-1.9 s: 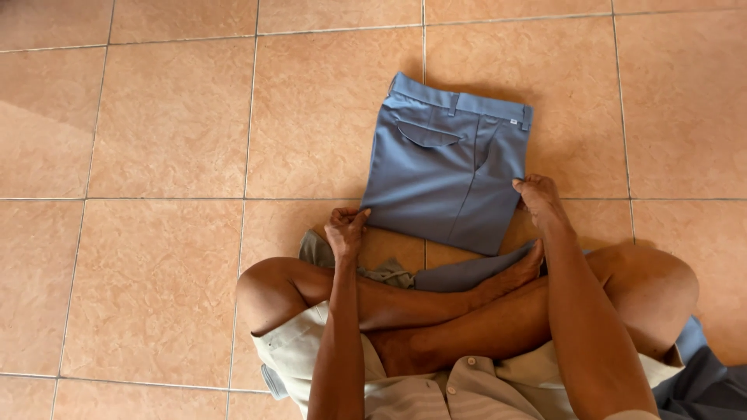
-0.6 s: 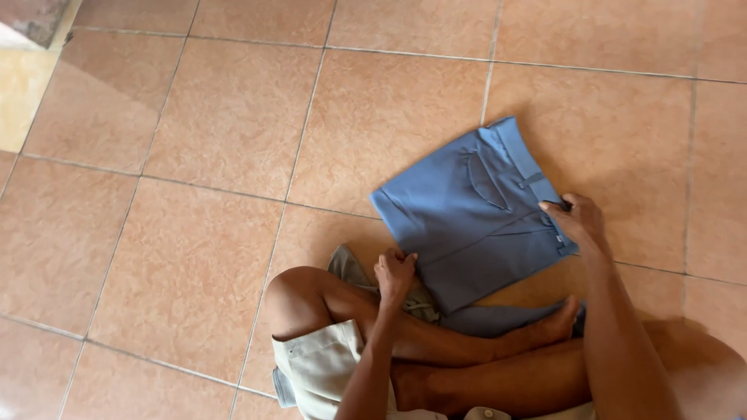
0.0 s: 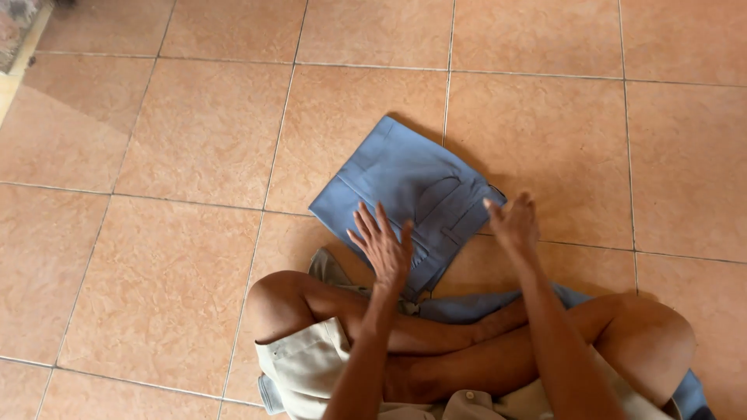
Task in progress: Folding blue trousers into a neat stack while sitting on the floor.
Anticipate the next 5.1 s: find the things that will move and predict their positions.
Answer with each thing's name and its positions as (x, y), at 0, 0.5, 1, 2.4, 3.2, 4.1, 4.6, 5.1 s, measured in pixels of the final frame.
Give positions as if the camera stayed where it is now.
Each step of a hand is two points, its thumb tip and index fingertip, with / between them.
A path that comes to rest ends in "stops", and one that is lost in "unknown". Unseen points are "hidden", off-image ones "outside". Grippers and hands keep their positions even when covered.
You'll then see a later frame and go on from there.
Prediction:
blue trousers: (406, 204) (405, 201) (415, 199) (368, 278) (160, 335) stops
left hand: (411, 220)/(380, 204) (422, 242)/(385, 226) (378, 197)/(349, 179) (291, 333)/(284, 328) outside (432, 284)/(432, 272) (423, 277)/(420, 272) (487, 288)/(481, 265)
right hand: (489, 203)/(525, 193) (460, 227)/(470, 242) (473, 232)/(470, 252) unknown

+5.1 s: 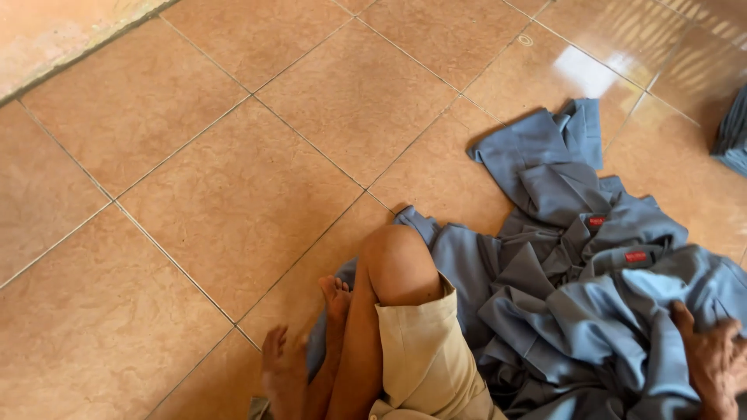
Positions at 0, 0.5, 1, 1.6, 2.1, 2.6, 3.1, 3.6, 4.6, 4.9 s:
blue trousers: (636, 327) (634, 334) (495, 294) (448, 255) (228, 344) (273, 369) outside (404, 310) (146, 384) (169, 371)
left hand: (305, 340)/(286, 328) (562, 298)/(508, 243) (410, 176)/(402, 143) (276, 213)/(271, 197) outside/(86, 415) (295, 376)/(260, 375) outside outside outside outside
right hand: (678, 306)/(725, 336) (535, 329)/(546, 302) (493, 349)/(542, 286) (512, 237)/(511, 244) (284, 392)/(256, 378) (400, 256)/(415, 247) (303, 412)/(279, 402) (508, 280)/(503, 273) (304, 213)/(302, 206) (263, 364)/(240, 318)

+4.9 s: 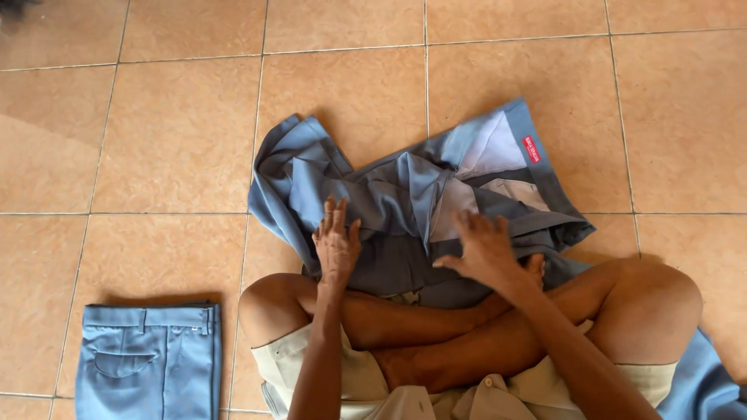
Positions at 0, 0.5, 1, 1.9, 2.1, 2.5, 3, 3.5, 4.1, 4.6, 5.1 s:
blue trousers: (409, 204) (413, 219) (413, 199) (401, 194) (416, 204) (411, 268) (387, 274) (386, 275) (377, 259) (372, 238) (431, 289)
left hand: (357, 225)/(344, 203) (305, 267)/(302, 268) (426, 239)/(417, 201) (424, 249)/(415, 223) (411, 265)/(413, 241) (451, 394)/(446, 341) (480, 362)/(474, 320) (465, 357)/(459, 326) (346, 290)/(336, 275) (271, 213)/(271, 215) (559, 328)/(571, 300)
right hand: (441, 256)/(457, 211) (572, 236)/(578, 221) (481, 228)/(490, 227) (525, 138)/(523, 131) (565, 189)/(558, 156) (518, 345)/(516, 328) (495, 372)/(493, 348) (492, 360)/(492, 329) (484, 289)/(469, 263) (501, 355)/(486, 337) (592, 362)/(574, 333)

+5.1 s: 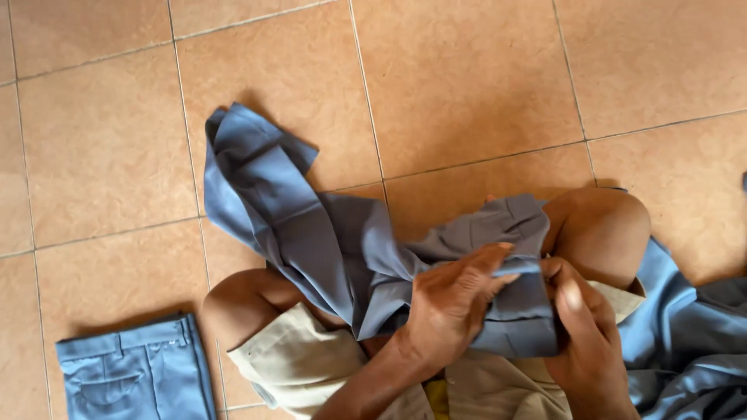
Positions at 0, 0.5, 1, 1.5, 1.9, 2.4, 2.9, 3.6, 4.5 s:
blue trousers: (373, 262) (368, 259) (339, 263) (304, 266) (375, 213) (422, 21) (421, 40) (365, 72) (342, 130)
left hand: (501, 283)/(505, 255) (475, 285)/(481, 248) (448, 304)/(458, 257) (407, 275)/(400, 246) (379, 127)/(359, 99) unknown
right hand: (543, 307)/(525, 280) (508, 320)/(505, 289) (483, 298)/(480, 277) (475, 259)/(500, 157) (521, 143)/(571, 96) (524, 95)/(555, 49) (500, 129)/(516, 94) (416, 73)/(431, 45) (428, 175)/(410, 147)

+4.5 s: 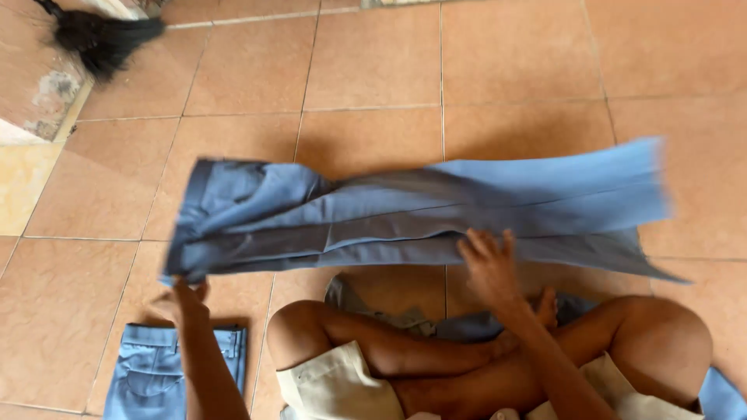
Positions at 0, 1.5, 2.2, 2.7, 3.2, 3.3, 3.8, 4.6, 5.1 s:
blue trousers: (409, 219) (390, 235) (383, 241) (399, 245) (379, 182) (361, 145) (364, 236) (367, 237) (374, 237)
left hand: (169, 268)/(163, 279) (390, 259)/(395, 255) (387, 284)/(390, 281) (396, 295)/(396, 293) (314, 195)/(315, 192) (279, 165)/(281, 161) (336, 281)/(325, 274) (349, 282)/(346, 267) (361, 280)/(365, 274)
right hand: (474, 274)/(465, 245) (600, 209)/(602, 210) (613, 280)/(626, 289) (658, 211)/(656, 221) (637, 68)/(641, 52) (642, 73)/(649, 67) (525, 242)/(534, 247) (543, 255)/(543, 258) (529, 262)/(540, 262)

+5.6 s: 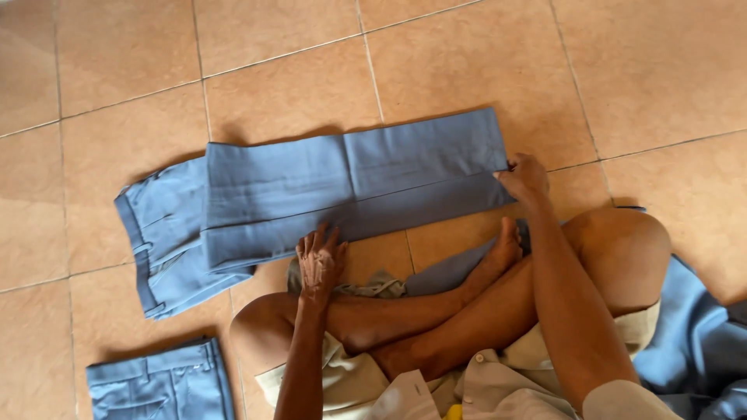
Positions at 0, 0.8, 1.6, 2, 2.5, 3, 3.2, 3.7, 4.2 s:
blue trousers: (317, 204) (314, 202) (320, 203) (319, 206) (305, 208) (336, 199) (336, 198) (314, 206) (306, 205)
left hand: (346, 242)/(338, 231) (353, 231)/(339, 206) (355, 233)/(340, 206) (355, 232)/(340, 205) (354, 233)/(338, 207) (406, 230)/(389, 201) (407, 228)/(390, 200) (407, 224)/(392, 201) (442, 180)/(434, 183)
right hand: (495, 176)/(508, 173) (383, 219)/(378, 194) (516, 167)/(527, 166) (505, 174)/(519, 170) (468, 165)/(484, 166) (537, 169)/(554, 158) (521, 163)/(533, 155) (472, 186)/(475, 164) (476, 192)/(467, 187)

